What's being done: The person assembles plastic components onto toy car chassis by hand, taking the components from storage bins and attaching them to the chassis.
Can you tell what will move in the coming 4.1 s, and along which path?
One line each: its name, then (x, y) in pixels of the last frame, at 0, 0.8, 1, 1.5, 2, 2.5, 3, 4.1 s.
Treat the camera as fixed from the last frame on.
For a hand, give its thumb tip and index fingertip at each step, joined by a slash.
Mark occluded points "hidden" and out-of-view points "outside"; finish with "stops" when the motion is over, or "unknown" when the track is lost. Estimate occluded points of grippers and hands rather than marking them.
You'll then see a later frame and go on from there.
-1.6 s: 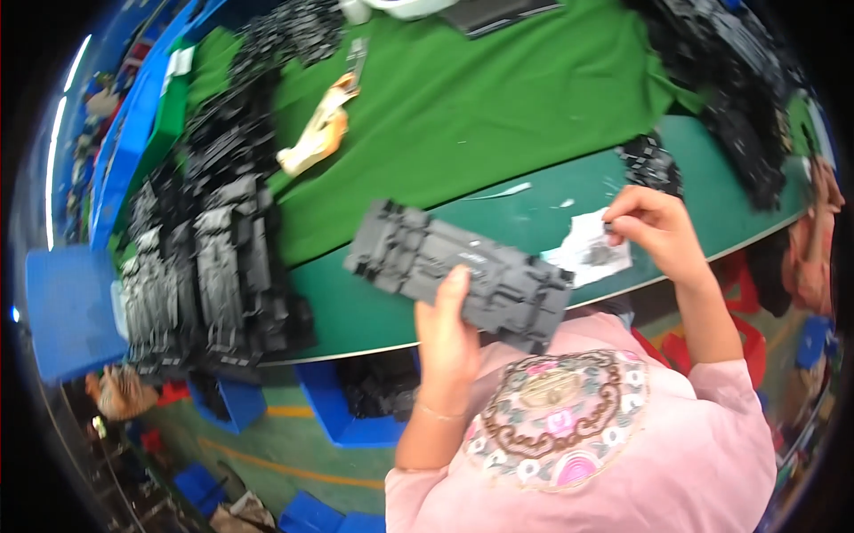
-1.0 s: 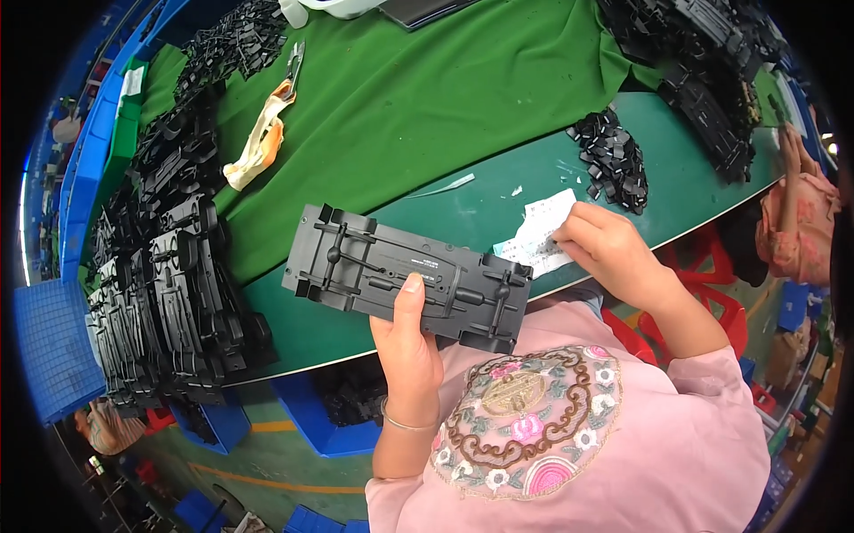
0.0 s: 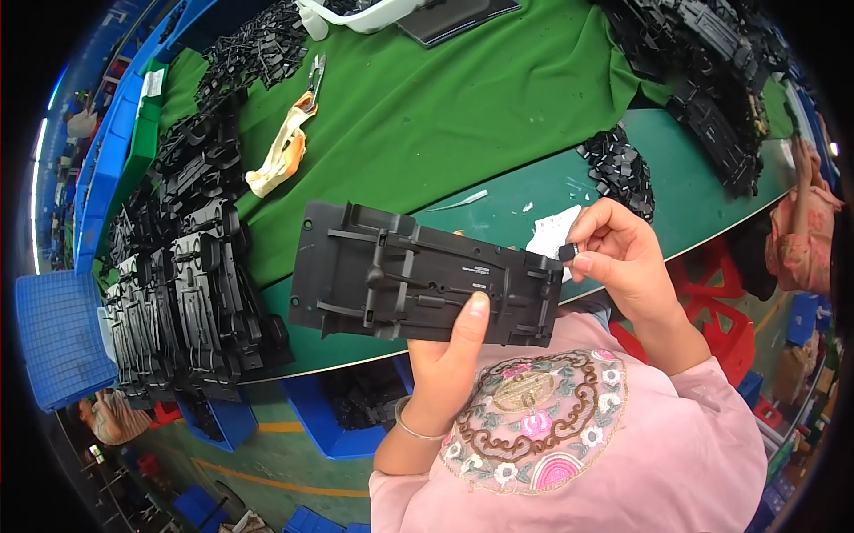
black toy car chassis: (427, 280) (435, 308) (436, 307) (444, 313) (458, 331) (482, 334) (424, 278) (411, 288)
small black plastic piece: (567, 252) (537, 257) (534, 256) (528, 257) (532, 252) (532, 248) (545, 245) (504, 235)
left hand: (478, 298)/(456, 247) (496, 315)/(466, 253) (498, 314)/(468, 253) (506, 318)/(464, 252) (516, 319)/(496, 261) (513, 318)/(499, 269) (451, 297)/(439, 263) (469, 297)/(453, 269)
right hand: (575, 262)/(575, 238) (546, 272)/(550, 254) (544, 269)/(548, 251) (539, 269)/(542, 251) (542, 261)/(549, 249) (536, 252)/(544, 260) (583, 153)/(593, 146) (577, 236)/(573, 230)

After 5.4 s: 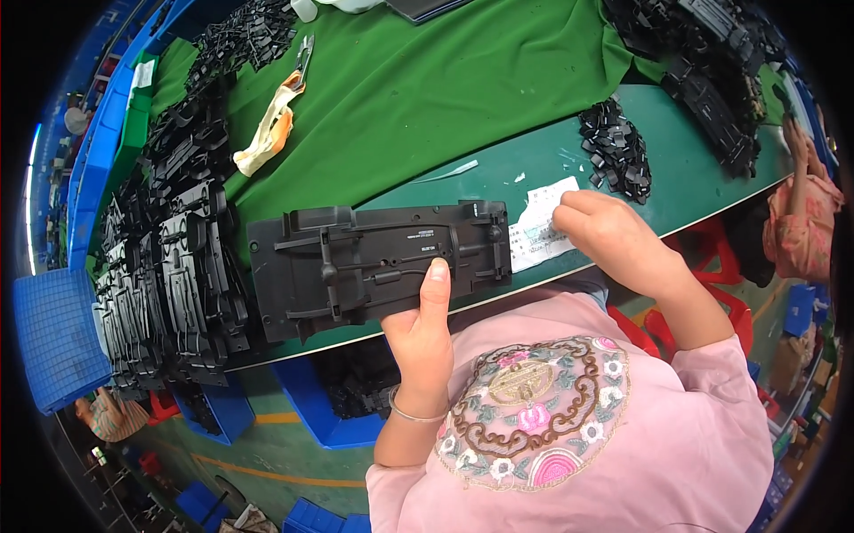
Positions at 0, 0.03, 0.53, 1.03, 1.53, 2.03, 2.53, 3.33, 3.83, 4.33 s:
black toy car chassis: (390, 264) (389, 264) (413, 238) (402, 253) (406, 259) (385, 267) (378, 265) (380, 261) (389, 268) (398, 274)
small black plastic piece: (478, 209) (478, 209) (539, 189) (514, 170) (516, 172) (482, 180) (474, 180) (498, 169) (507, 172) (512, 174)
small black plastic piece: hidden hidden (555, 248) (527, 260) (528, 255) (558, 234) (572, 236) (528, 259) (521, 263) (516, 264)
left hand: (440, 269)/(429, 247) (436, 268)/(428, 248) (444, 254)/(482, 222) (473, 281)/(486, 231) (476, 279)/(458, 223) (427, 272)/(426, 235) (436, 270)/(433, 234) (460, 284)/(481, 228) (476, 301)/(477, 233) (481, 297)/(468, 226)
right hand: (577, 235)/(575, 225) (580, 235)/(577, 225) (554, 263)/(555, 240) (537, 273)/(543, 252) (545, 264)/(542, 248) (580, 240)/(578, 232) (580, 231)/(573, 219) (537, 274)/(541, 254) (533, 275)/(538, 255) (529, 275)/(532, 259)

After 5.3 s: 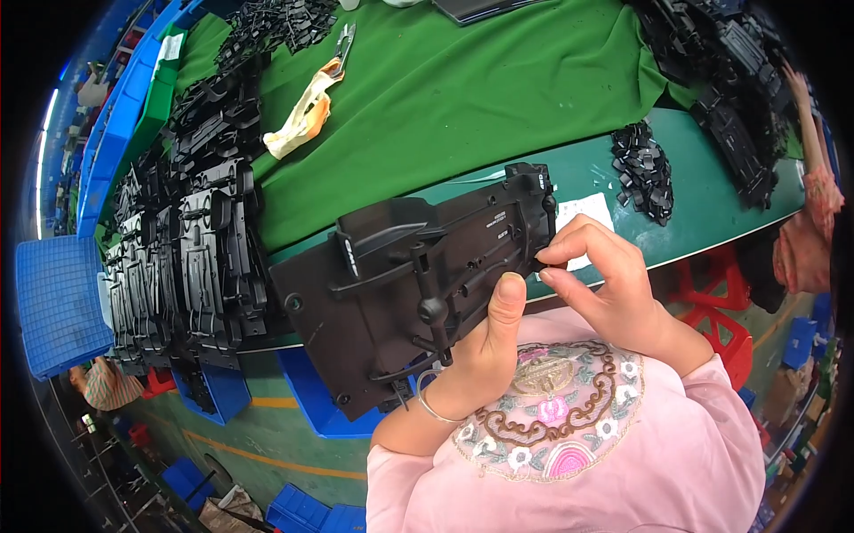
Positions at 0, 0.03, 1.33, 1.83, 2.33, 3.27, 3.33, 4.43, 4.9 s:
black toy car chassis: hidden hidden hidden hidden hidden (653, 11) (653, 11) outside (472, 172)
right hand: (549, 279)/(552, 256) (548, 278)/(551, 251) (258, 70)/(267, 68) (234, 98)/(239, 87) (294, 119)/(290, 111) (666, 51)/(667, 26) (672, 35)/(674, 19) (649, 41)/(643, 20) (582, 188)/(561, 176)

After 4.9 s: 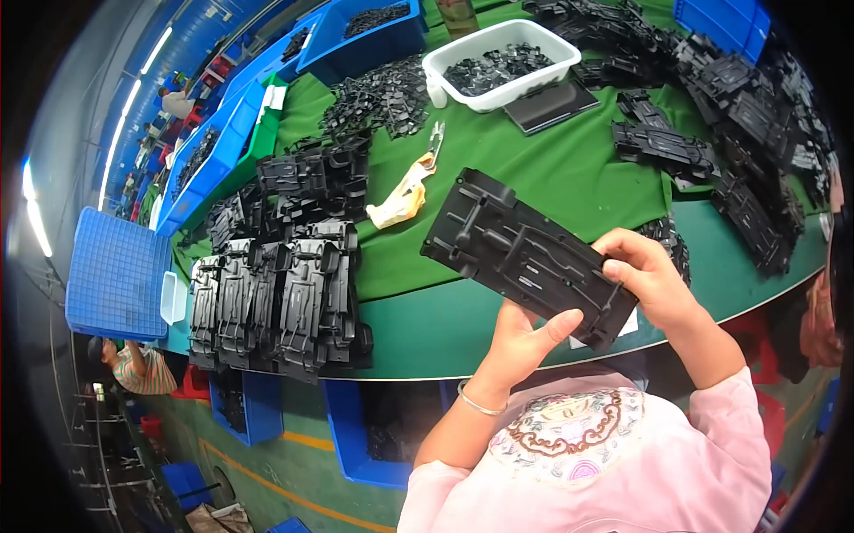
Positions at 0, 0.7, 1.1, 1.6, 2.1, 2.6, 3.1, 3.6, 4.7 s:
black toy car chassis: (528, 259) (563, 296) (503, 327) (481, 334) (471, 335) (476, 335) (477, 338) (485, 339) (499, 361)
small black plastic piece: hidden hidden hidden hidden (645, 288) (614, 316) (619, 316) (626, 317) (580, 318)
left hand: (582, 313)/(559, 249) (511, 288)/(565, 277) (542, 335)/(533, 294) (517, 336)/(501, 301) (502, 335)/(491, 303) (511, 333)/(496, 302) (518, 335)/(505, 302) (536, 342)/(529, 306) (568, 352)/(550, 304)
right hand: (604, 272)/(591, 264) (605, 237)/(591, 179) (649, 288)/(657, 279) (650, 296)/(656, 285) (655, 294)/(656, 284) (628, 325)/(624, 315) (623, 331)/(621, 323) (631, 318)/(630, 306) (586, 329)/(588, 311)

